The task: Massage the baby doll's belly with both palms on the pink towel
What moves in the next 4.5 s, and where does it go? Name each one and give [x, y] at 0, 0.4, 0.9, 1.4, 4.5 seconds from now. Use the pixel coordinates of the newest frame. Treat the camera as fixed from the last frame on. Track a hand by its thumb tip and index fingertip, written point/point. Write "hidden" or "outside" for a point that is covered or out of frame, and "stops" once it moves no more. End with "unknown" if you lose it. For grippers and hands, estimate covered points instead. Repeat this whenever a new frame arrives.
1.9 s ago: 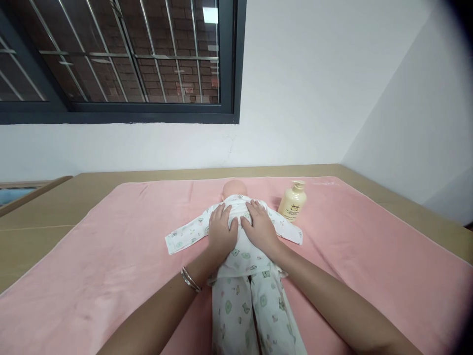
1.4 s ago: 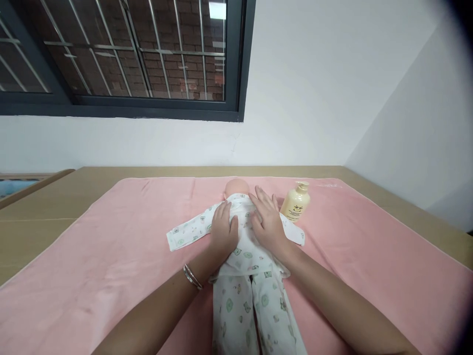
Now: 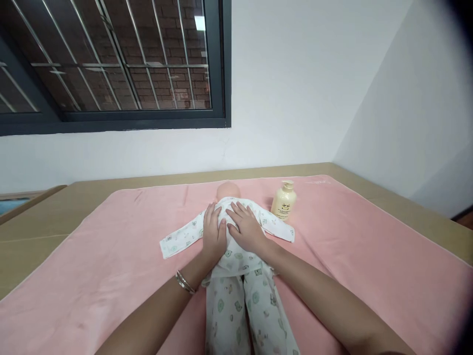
left hand: [222, 219]/[222, 207] [222, 220]/[222, 209] [244, 199]/[247, 192] [258, 172]/[264, 177] [224, 259]/[241, 233]
right hand: [230, 224]/[225, 210] [230, 225]/[226, 211] [278, 197]/[275, 178] [276, 190]/[274, 181] [226, 329]/[239, 240]

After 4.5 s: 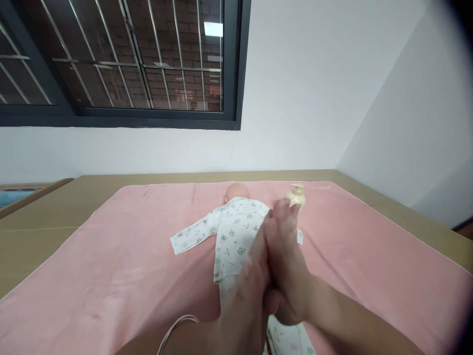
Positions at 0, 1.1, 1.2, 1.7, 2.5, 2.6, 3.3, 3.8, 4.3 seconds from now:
left hand: [257, 248]/[266, 227] [235, 216]/[235, 206] [234, 217]/[234, 205] [234, 218]/[235, 206] [238, 215]/[238, 204] [237, 215]/[236, 203] [236, 212]/[232, 204] [240, 221]/[240, 209] [235, 214]/[237, 205]
right hand: [266, 310]/[280, 227] [239, 234]/[231, 219] [238, 230]/[228, 219] [239, 233]/[227, 218] [245, 232]/[245, 216] [246, 236]/[244, 218] [246, 223]/[244, 212] [246, 215]/[246, 203] [245, 215]/[245, 203]

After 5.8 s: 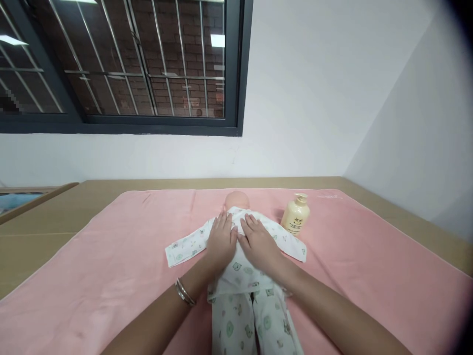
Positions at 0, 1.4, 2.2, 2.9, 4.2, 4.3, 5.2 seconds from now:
left hand: [234, 228]/[231, 215] [236, 235]/[236, 223] [236, 222]/[235, 211] [239, 225]/[237, 214] [235, 229]/[234, 218] stops

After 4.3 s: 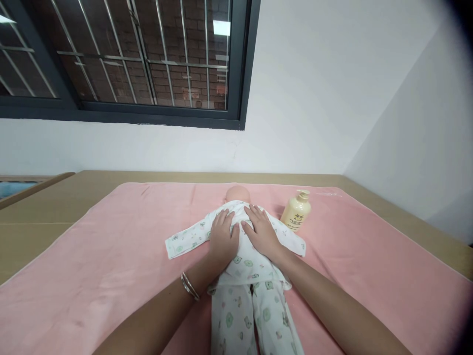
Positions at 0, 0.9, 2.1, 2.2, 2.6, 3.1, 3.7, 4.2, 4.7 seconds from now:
left hand: [235, 223]/[234, 213] [235, 226]/[236, 216] [245, 222]/[244, 213] [245, 223]/[244, 214] [244, 222]/[242, 211] [244, 223]/[242, 211] [243, 224]/[240, 208] [242, 224]/[236, 205] [239, 224]/[234, 206]

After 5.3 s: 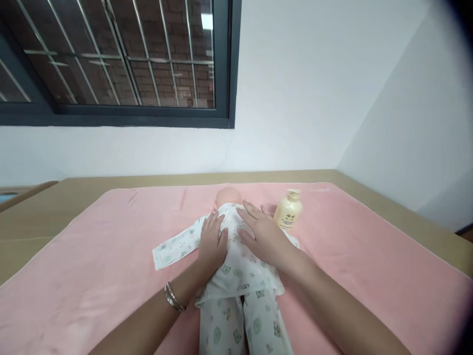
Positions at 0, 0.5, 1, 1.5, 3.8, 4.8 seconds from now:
left hand: [226, 228]/[227, 216] [271, 198]/[269, 194] [268, 181]/[276, 187] [234, 213]/[250, 217] [209, 249]/[234, 226] unknown
right hand: [240, 230]/[237, 210] [296, 199]/[298, 181] [293, 199]/[286, 193] [284, 193]/[285, 195] outside/[176, 328] unknown

